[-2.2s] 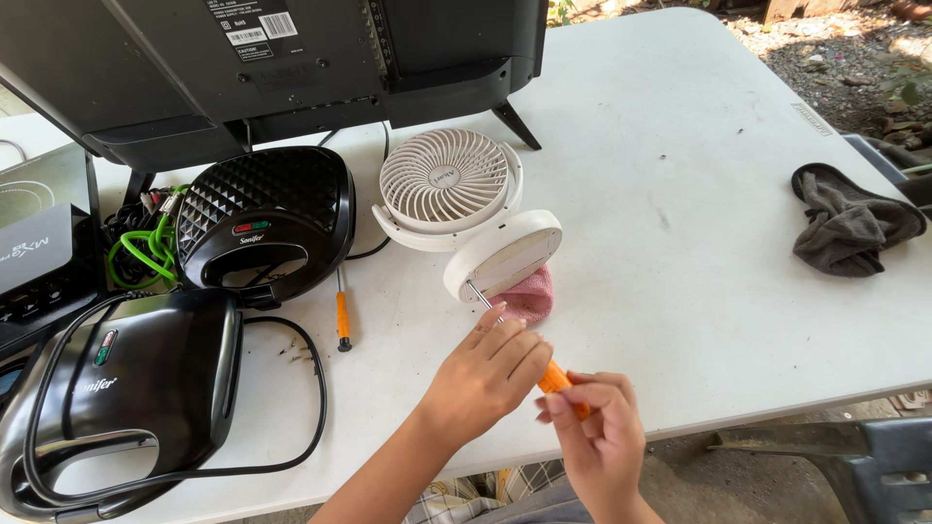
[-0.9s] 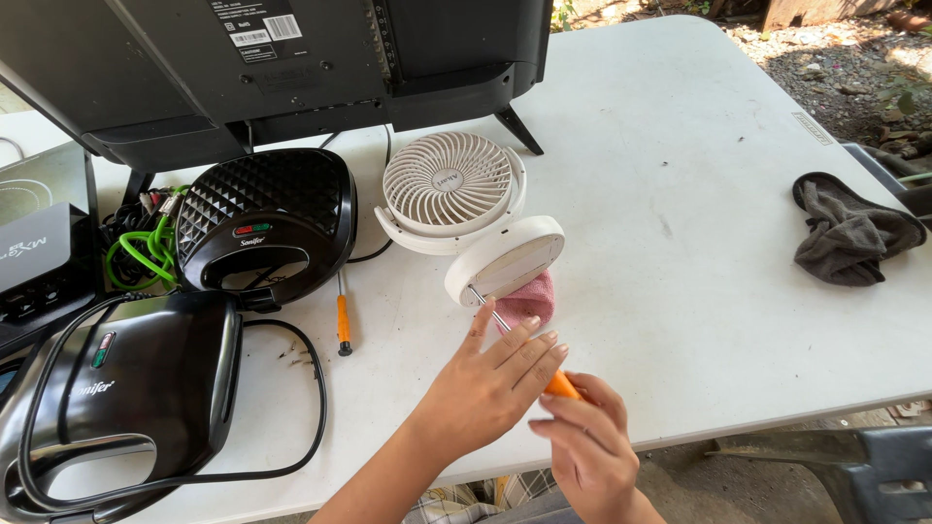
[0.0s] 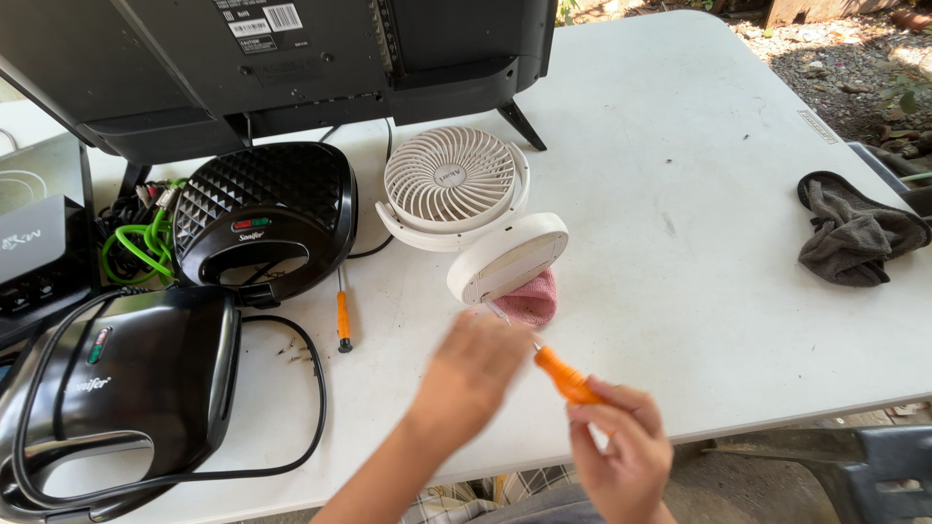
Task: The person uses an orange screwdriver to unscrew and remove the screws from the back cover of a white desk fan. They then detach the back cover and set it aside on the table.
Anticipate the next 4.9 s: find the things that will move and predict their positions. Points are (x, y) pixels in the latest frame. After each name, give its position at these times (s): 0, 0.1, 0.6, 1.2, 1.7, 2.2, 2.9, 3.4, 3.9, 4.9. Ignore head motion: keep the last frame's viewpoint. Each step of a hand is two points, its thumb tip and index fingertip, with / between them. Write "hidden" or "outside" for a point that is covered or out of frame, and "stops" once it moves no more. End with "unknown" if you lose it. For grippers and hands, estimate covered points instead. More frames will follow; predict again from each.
large orange screwdriver: (548, 361) (582, 348) (591, 349) (593, 354) (591, 354) (543, 365) (521, 354) (500, 346) (506, 353) (544, 373)
small orange screwdriver with black cap: (342, 309) (342, 309) (342, 309) (353, 314) (362, 318) (346, 330) stops
left hand: (506, 358)/(524, 331) (459, 332)/(465, 313) (486, 342)/(480, 343) (341, 312)/(342, 309) (345, 318)/(352, 314) (411, 306)/(410, 265) (458, 255)/(450, 240) (459, 265)/(452, 246) (468, 274)/(458, 257) (531, 374)/(538, 358)
right hand: (576, 412)/(576, 407) (602, 399)/(606, 391) (614, 395)/(624, 385) (618, 401)/(626, 393) (616, 401)/(624, 393) (570, 410)/(580, 396) (537, 403)/(545, 391) (517, 400)/(513, 388) (540, 406)/(527, 389) (549, 409)/(574, 366)

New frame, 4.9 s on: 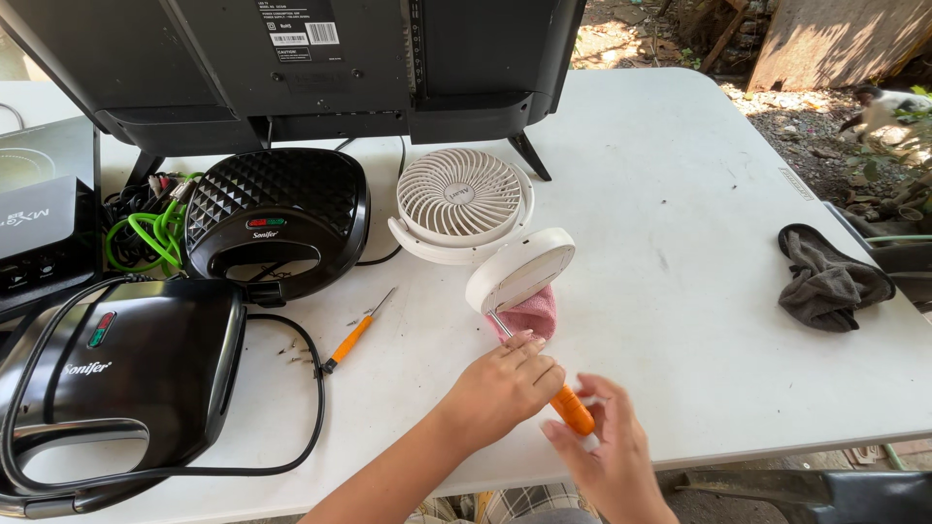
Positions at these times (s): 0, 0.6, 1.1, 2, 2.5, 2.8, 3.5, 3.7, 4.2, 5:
large orange screwdriver: (550, 386) (547, 382) (530, 361) (546, 352) (533, 346) (539, 361) (512, 349) (521, 342) (519, 357) (525, 354)
white desk fan: (479, 230) (479, 230) (478, 225) (466, 227) (466, 231) (468, 234) (466, 211) stops
left hand: (539, 387)/(547, 371) (538, 386)/(549, 368) (482, 295)/(471, 267) (488, 290)/(481, 273) (492, 296)/(481, 279) (487, 291)/(476, 272) (480, 283)/(473, 266) stops
right hand: (553, 422)/(579, 381) (549, 422)/(574, 388) (543, 393)/(547, 368) (557, 363)/(542, 352) (549, 376)/(547, 345) (569, 360)/(535, 363) (517, 370)/(510, 329) (519, 373)/(504, 331) (522, 369)/(521, 341) (540, 378)/(548, 335)

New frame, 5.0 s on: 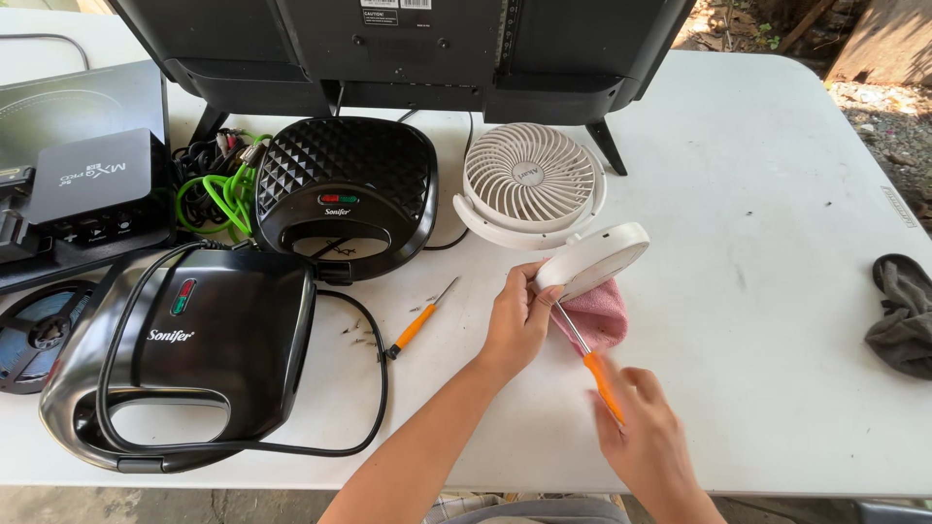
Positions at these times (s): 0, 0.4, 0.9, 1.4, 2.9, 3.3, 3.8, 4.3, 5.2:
large orange screwdriver: (594, 362) (600, 359) (599, 364) (605, 364) (619, 388) (621, 386) (615, 391) (622, 392) (603, 362)
left hand: (556, 287)/(548, 268) (557, 286)/(550, 267) (556, 288)/(549, 270) (557, 289)/(548, 272) (606, 383)/(611, 376) (608, 381)/(615, 369) (606, 378)/(617, 364) (611, 385)/(632, 358) (565, 286)/(557, 268)
right hand: (610, 391)/(620, 346) (605, 390)/(610, 353) (620, 386)/(608, 357) (634, 383)/(626, 354) (626, 424)/(636, 406) (622, 422)/(627, 398) (622, 427)/(623, 395) (630, 418)/(629, 384) (623, 408)/(627, 380)

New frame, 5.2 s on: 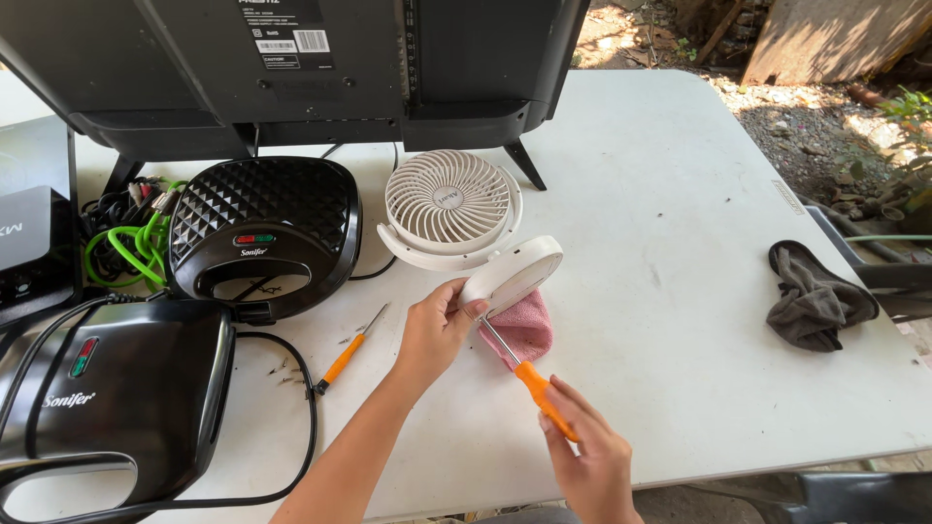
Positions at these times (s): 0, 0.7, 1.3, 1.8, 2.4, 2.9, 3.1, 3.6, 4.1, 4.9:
large orange screwdriver: (527, 374) (543, 398) (528, 399) (527, 394) (530, 390) (526, 391) (527, 390) (520, 373) (520, 374) (507, 367)
left hand: (485, 303)/(479, 286) (523, 386)/(526, 383) (522, 382)/(527, 374) (516, 378)/(523, 364) (510, 384)/(527, 357) (507, 383)/(526, 352) (511, 387)/(526, 359) (451, 341)/(461, 309) (485, 346)/(480, 347) (517, 364)/(517, 352)
right hand: (549, 417)/(550, 389) (551, 423)/(561, 382) (543, 428)/(540, 396) (548, 420)/(535, 392) (547, 413)/(539, 380) (539, 419)/(533, 386) (535, 425)/(541, 385) (537, 423)/(543, 382) (535, 421)/(543, 383) (522, 425)/(523, 395)

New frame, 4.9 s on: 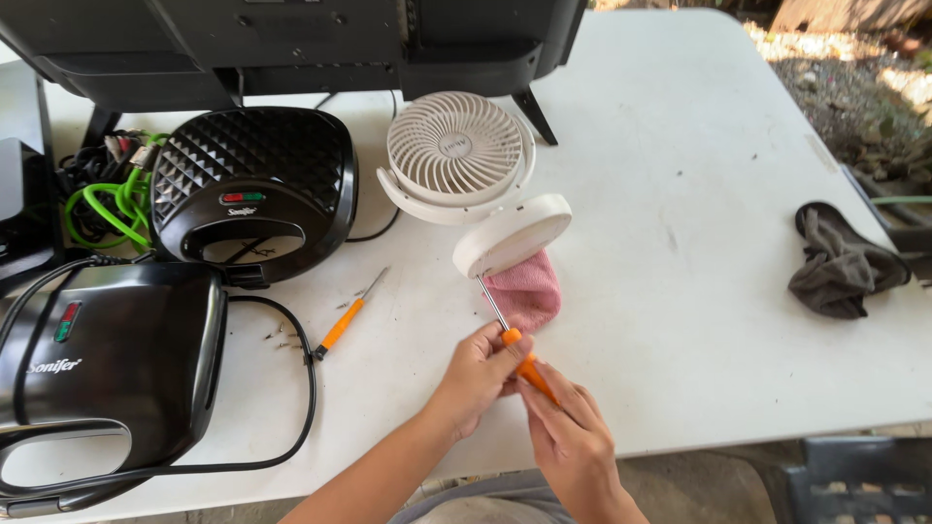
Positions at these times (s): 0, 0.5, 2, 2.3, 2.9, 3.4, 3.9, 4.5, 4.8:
large orange screwdriver: (515, 342) (512, 337) (534, 339) (551, 334) (611, 340) (632, 331) (655, 245) (592, 342) (606, 348)
white desk fan: (472, 185) (472, 185) (472, 185) (484, 183) (533, 166) (538, 169) (552, 110) (544, 118) (601, 112)
left hand: (526, 339)/(526, 325) (524, 335)/(526, 338) (463, 302)/(439, 264) (493, 268)/(470, 229) (470, 286)/(491, 258) (465, 273)/(485, 246) (490, 254)/(478, 202) (423, 216)/(480, 185) (446, 217)/(473, 187)
right hand: (531, 401)/(532, 372) (530, 392)/(531, 366) (561, 388)/(567, 367) (583, 385)/(589, 362) (644, 391)/(653, 373) (707, 377)/(724, 351) (594, 245)/(646, 168) (571, 305)/(580, 276) (573, 303)/(609, 269)

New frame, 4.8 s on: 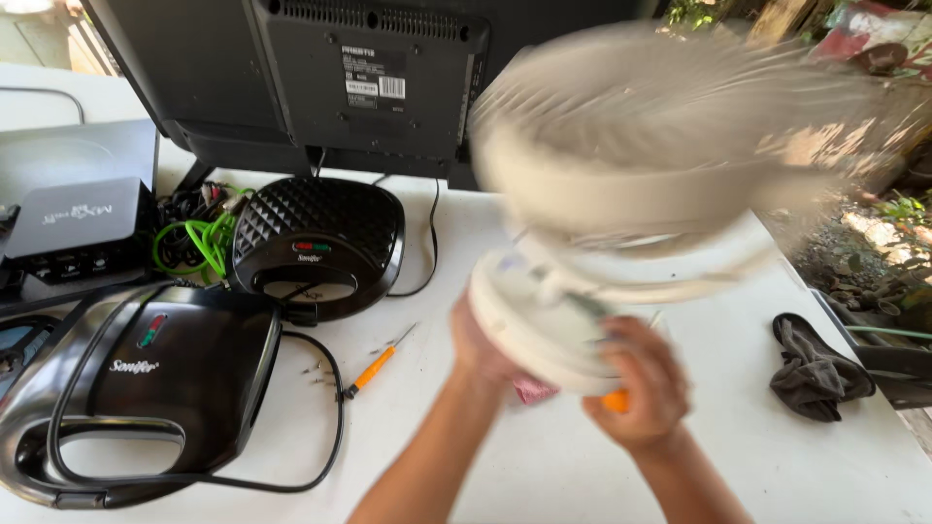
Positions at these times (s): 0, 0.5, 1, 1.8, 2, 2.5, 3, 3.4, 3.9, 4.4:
large orange screwdriver: (616, 399) (653, 392) (626, 407) (652, 360) (652, 354) (617, 317) (595, 319) (607, 360) (606, 367) (605, 384)
white desk fan: (633, 218) (658, 227) (613, 263) (509, 287) (507, 280) (504, 275) (499, 277) (503, 288) (487, 281) (483, 282)
left hand: (488, 275)/(512, 254) (433, 292)/(449, 301) (411, 296)/(426, 277) (491, 341)/(486, 301) (484, 333)/(475, 302) (494, 342)/(481, 311) (499, 347)/(484, 315) (502, 370)/(492, 329) stops
right hand: (591, 359)/(624, 333) (633, 343)/(663, 334) (607, 370)/(623, 357) (632, 348)/(667, 314) (654, 373)/(689, 339) (636, 364)/(705, 358) (602, 361)/(637, 358) (620, 418)/(650, 426) (629, 439)/(629, 418) (615, 410)/(615, 382)

